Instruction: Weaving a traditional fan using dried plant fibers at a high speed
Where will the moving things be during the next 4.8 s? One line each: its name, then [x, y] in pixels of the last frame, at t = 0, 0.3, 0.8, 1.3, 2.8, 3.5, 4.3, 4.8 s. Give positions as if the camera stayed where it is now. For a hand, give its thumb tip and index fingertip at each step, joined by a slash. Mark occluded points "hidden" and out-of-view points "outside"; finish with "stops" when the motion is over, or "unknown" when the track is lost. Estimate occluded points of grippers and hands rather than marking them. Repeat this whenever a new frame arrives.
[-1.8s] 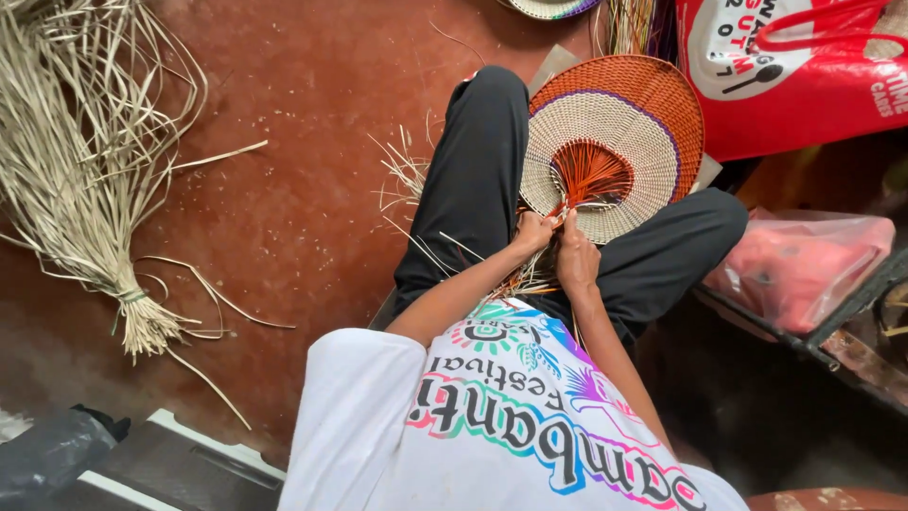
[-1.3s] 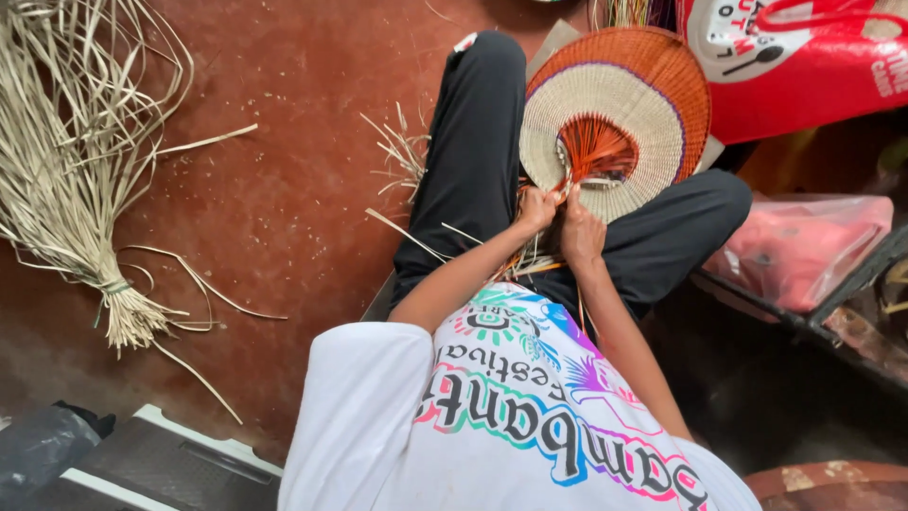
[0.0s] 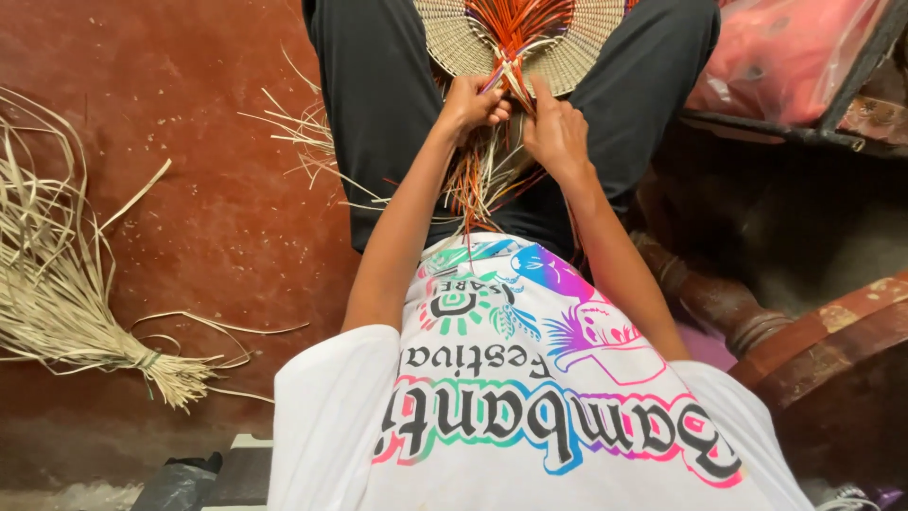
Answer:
orange and cream woven fan: [519, 26] [524, 27] [534, 38] [532, 39] [519, 30] [518, 32] [505, 44] [509, 44]
right hand: [536, 123]/[538, 76] [545, 113]/[535, 81] [596, 118]/[592, 107] [596, 228]/[619, 197] [539, 29]/[533, 60] [506, 101]/[508, 91] [520, 79]/[520, 73] [521, 90]/[522, 89]

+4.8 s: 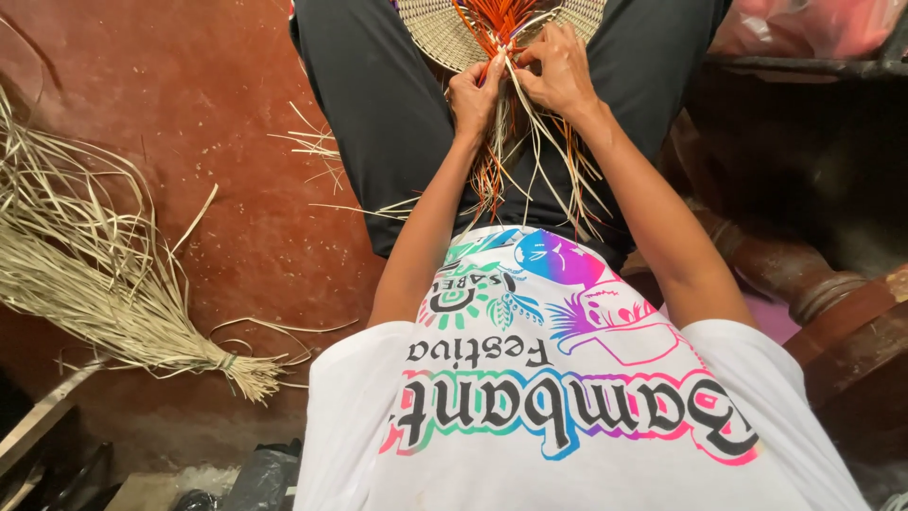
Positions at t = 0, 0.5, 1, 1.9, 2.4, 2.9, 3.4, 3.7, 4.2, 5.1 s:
orange and cream woven fan: [501, 20] outside outside outside [518, 0] outside [517, 6] [512, 19] stops
left hand: [500, 57]/[503, 75] [510, 70]/[501, 86] [505, 72]/[496, 97] [512, 72]/[501, 93] [514, 63]/[503, 92] [518, 65]/[505, 101] [521, 77]/[508, 89] [515, 71]/[510, 77] [515, 65]/[500, 95] [506, 93]/[511, 80]
right hand: [522, 65]/[524, 64] [527, 72]/[538, 79] [511, 44]/[484, 35] [489, 54]/[488, 30] [524, 55]/[526, 32] unknown

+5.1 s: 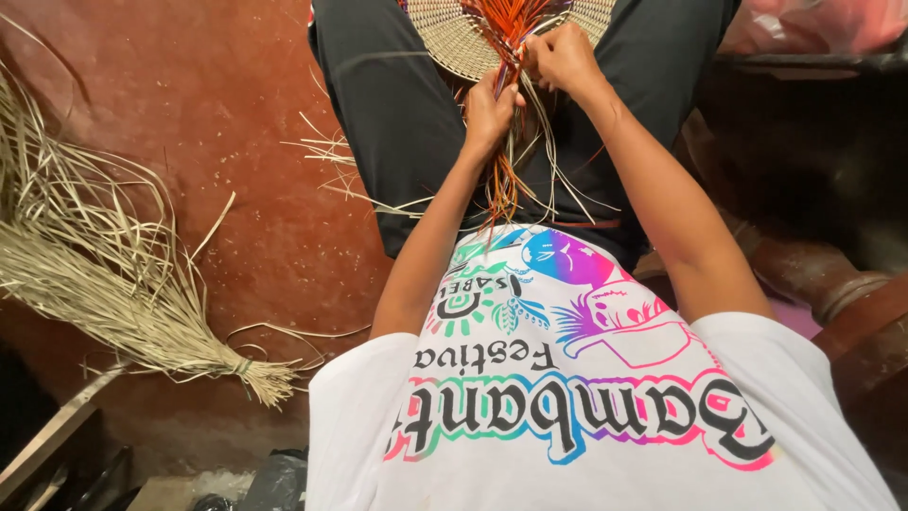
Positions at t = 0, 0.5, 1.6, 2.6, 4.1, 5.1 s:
orange and cream woven fan: [508, 21] [496, 20] [497, 17] [507, 8] outside outside
left hand: [508, 89]/[513, 76] [506, 86]/[507, 71] [508, 79]/[506, 71] [512, 83]/[510, 76] [493, 78]/[491, 93] [487, 67]/[481, 76]
right hand: [531, 45]/[539, 68] [519, 67]/[517, 73] [499, 38]/[516, 81] [514, 76]/[522, 91] [500, 93]/[510, 90] [498, 61]/[517, 65]

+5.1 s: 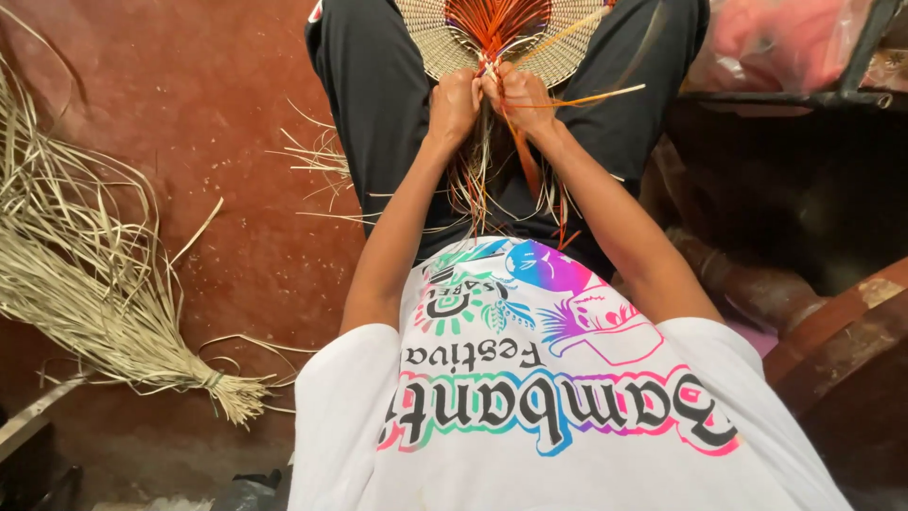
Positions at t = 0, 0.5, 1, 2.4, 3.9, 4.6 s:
left hand: [476, 82]/[470, 90] [473, 77]/[476, 99] [478, 64]/[485, 90] [473, 61]/[470, 80] [484, 96]/[475, 105] [506, 79]/[497, 113]
right hand: [486, 77]/[504, 83] [496, 83]/[508, 83] [495, 73]/[499, 94] [495, 91]/[490, 81] [504, 101]/[489, 91] [497, 98]/[489, 92]

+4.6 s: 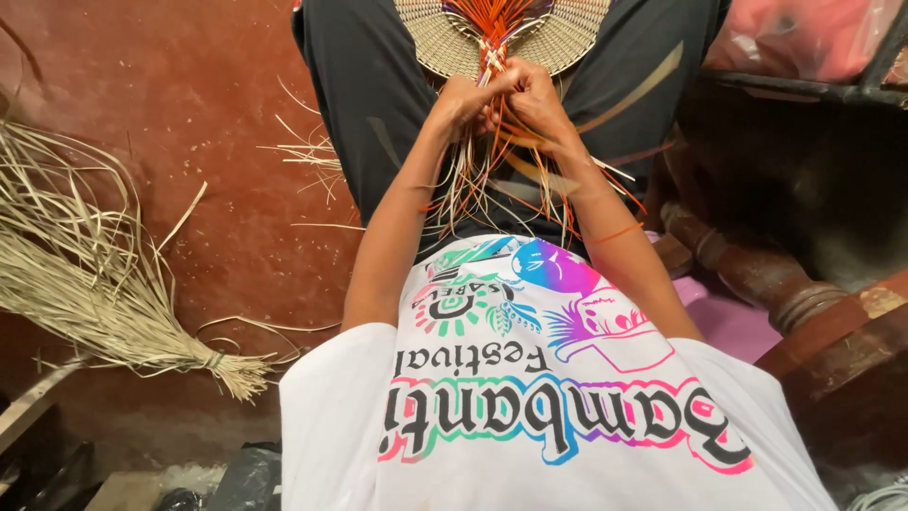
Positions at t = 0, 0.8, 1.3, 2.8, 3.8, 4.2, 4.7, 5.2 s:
orange and cream woven fan: [499, 23] [502, 35] [505, 20] [500, 14] [493, 23] [487, 34] [487, 43] [488, 32]
left hand: [509, 74]/[498, 109] [481, 75]/[498, 103] [502, 105]/[500, 113] [490, 86]/[496, 94] [488, 85]/[487, 101] [481, 72]/[490, 96] stops
right hand: [499, 92]/[491, 87] [513, 114]/[505, 74] [512, 118]/[505, 85] [502, 107]/[512, 100] [497, 65]/[500, 61] [507, 70]/[498, 66] [501, 70]/[498, 63] [517, 70]/[506, 72]

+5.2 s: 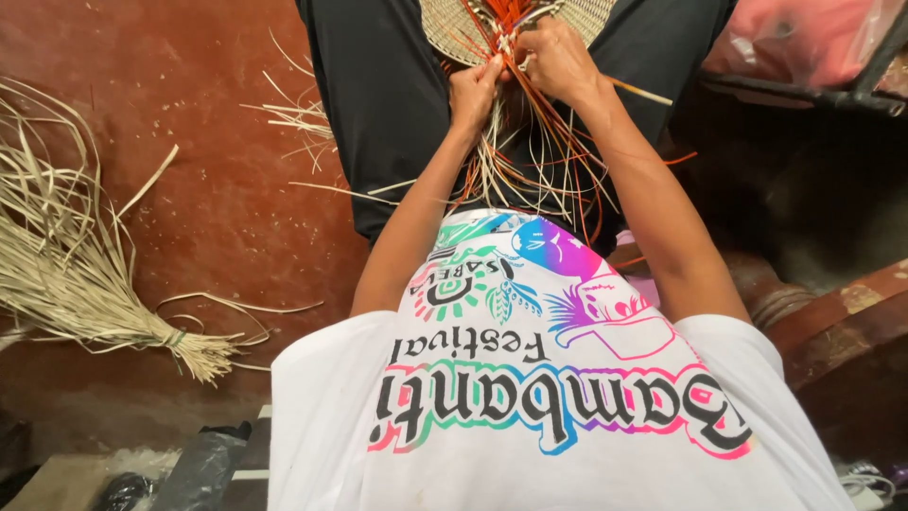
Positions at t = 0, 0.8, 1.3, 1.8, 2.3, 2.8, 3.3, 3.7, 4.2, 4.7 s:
left hand: [500, 60]/[507, 85] [508, 71]/[498, 98] [505, 60]/[495, 95] [510, 64]/[509, 87] [504, 86]/[508, 87] [503, 85]/[506, 79] [510, 85]/[511, 76] [506, 88]/[508, 73] [503, 86]/[512, 75] [501, 80]/[505, 86]
right hand: [536, 59]/[525, 61] [501, 53]/[509, 52] [523, 63]/[520, 51] [528, 107]/[515, 112] [512, 96]/[523, 100] [524, 69]/[528, 71] [522, 82]/[525, 80] [524, 86]/[534, 92] [520, 88]/[529, 101] [514, 97]/[515, 85]

